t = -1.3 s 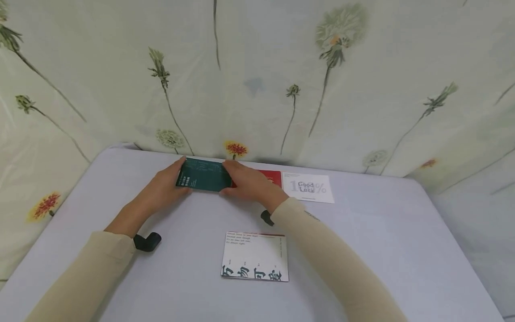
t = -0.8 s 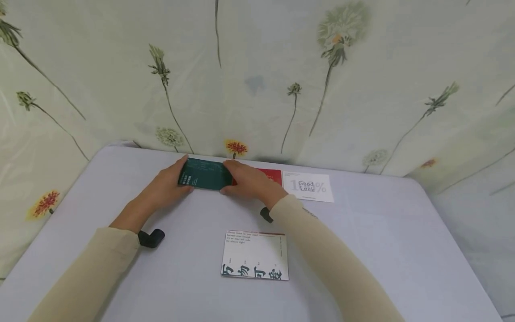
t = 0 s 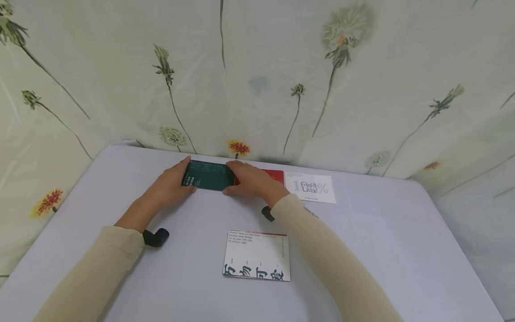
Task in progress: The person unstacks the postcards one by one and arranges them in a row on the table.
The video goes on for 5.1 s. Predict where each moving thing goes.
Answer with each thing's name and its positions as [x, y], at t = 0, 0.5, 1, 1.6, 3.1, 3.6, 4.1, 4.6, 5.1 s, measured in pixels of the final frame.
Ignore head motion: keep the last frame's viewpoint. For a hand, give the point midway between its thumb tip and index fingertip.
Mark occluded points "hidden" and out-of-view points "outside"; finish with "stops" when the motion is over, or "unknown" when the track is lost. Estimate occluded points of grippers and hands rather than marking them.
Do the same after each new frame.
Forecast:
white postcard with green calligraphy: [257, 256] [257, 256] [257, 256] [257, 256] [257, 256] [257, 257] [258, 257] [261, 253] [270, 250]
right hand: [236, 178] [235, 178] [244, 179] [258, 211] [290, 258] [290, 258] [291, 258] [295, 255] [304, 251]

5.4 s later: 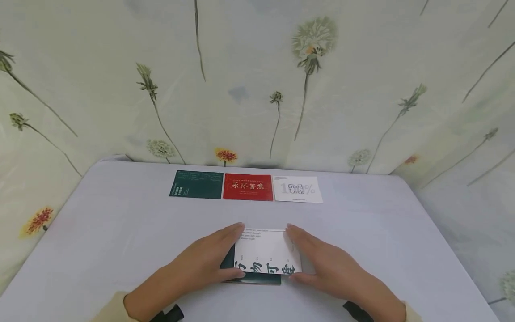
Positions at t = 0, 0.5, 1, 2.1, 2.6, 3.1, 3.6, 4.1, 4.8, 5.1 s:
white postcard with green calligraphy: [266, 250] [275, 249] [288, 244] [305, 232] [304, 224] stops
left hand: [254, 247] [262, 245] [275, 241] [292, 232] [292, 224] [294, 220] [295, 220] [295, 220] [284, 221] [267, 228]
right hand: [297, 249] [306, 249] [317, 243] [333, 229] [330, 223] [329, 220] [327, 219] [328, 219] [315, 222] [300, 231]

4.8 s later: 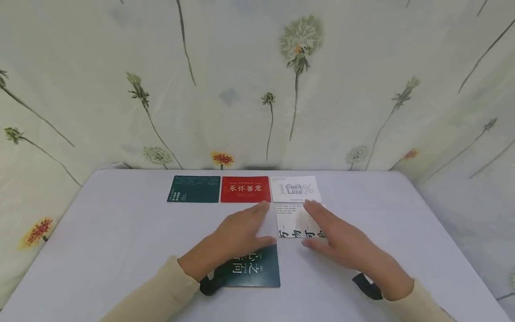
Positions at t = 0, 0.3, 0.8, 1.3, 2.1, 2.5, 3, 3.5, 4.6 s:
left hand: [281, 222] [263, 229] [242, 252] [238, 262] stops
right hand: [312, 222] [296, 232] [276, 252] [270, 261] stops

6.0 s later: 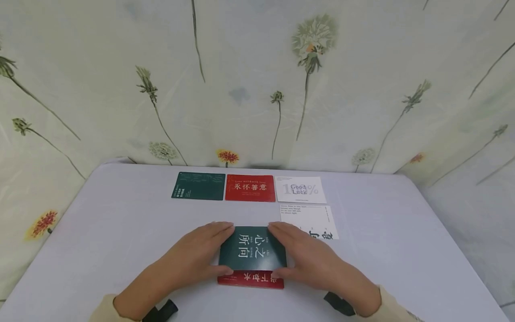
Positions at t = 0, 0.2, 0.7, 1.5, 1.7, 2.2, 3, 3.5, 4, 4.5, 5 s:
dark green postcard with large white characters: [253, 248] [253, 246] [254, 240] [254, 220] [254, 217] [252, 213] stops
left hand: [244, 249] [244, 247] [245, 240] [247, 223] [247, 220] [247, 216] [245, 220] [244, 219] [245, 218] [244, 221] [248, 251]
right hand: [279, 248] [280, 246] [279, 241] [278, 224] [278, 221] [277, 218] [275, 221] [274, 221] [274, 220] [276, 222] [280, 249]

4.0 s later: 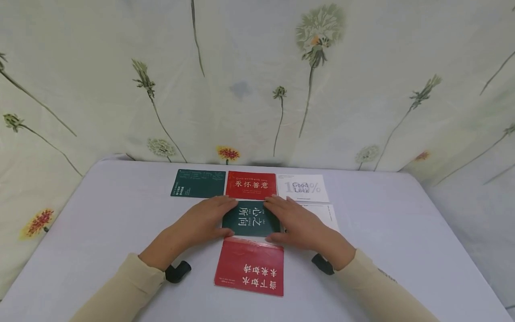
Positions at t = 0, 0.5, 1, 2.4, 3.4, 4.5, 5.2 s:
red postcard with two lines of white characters: [250, 267] [250, 267] [250, 267] [252, 273] [246, 268] [196, 225] [183, 220]
left hand: [246, 218] [245, 221] [249, 251] [247, 269] [240, 259] [200, 227] [187, 218]
right hand: [276, 220] [278, 221] [282, 249] [280, 268] [276, 258] [236, 225] [220, 220]

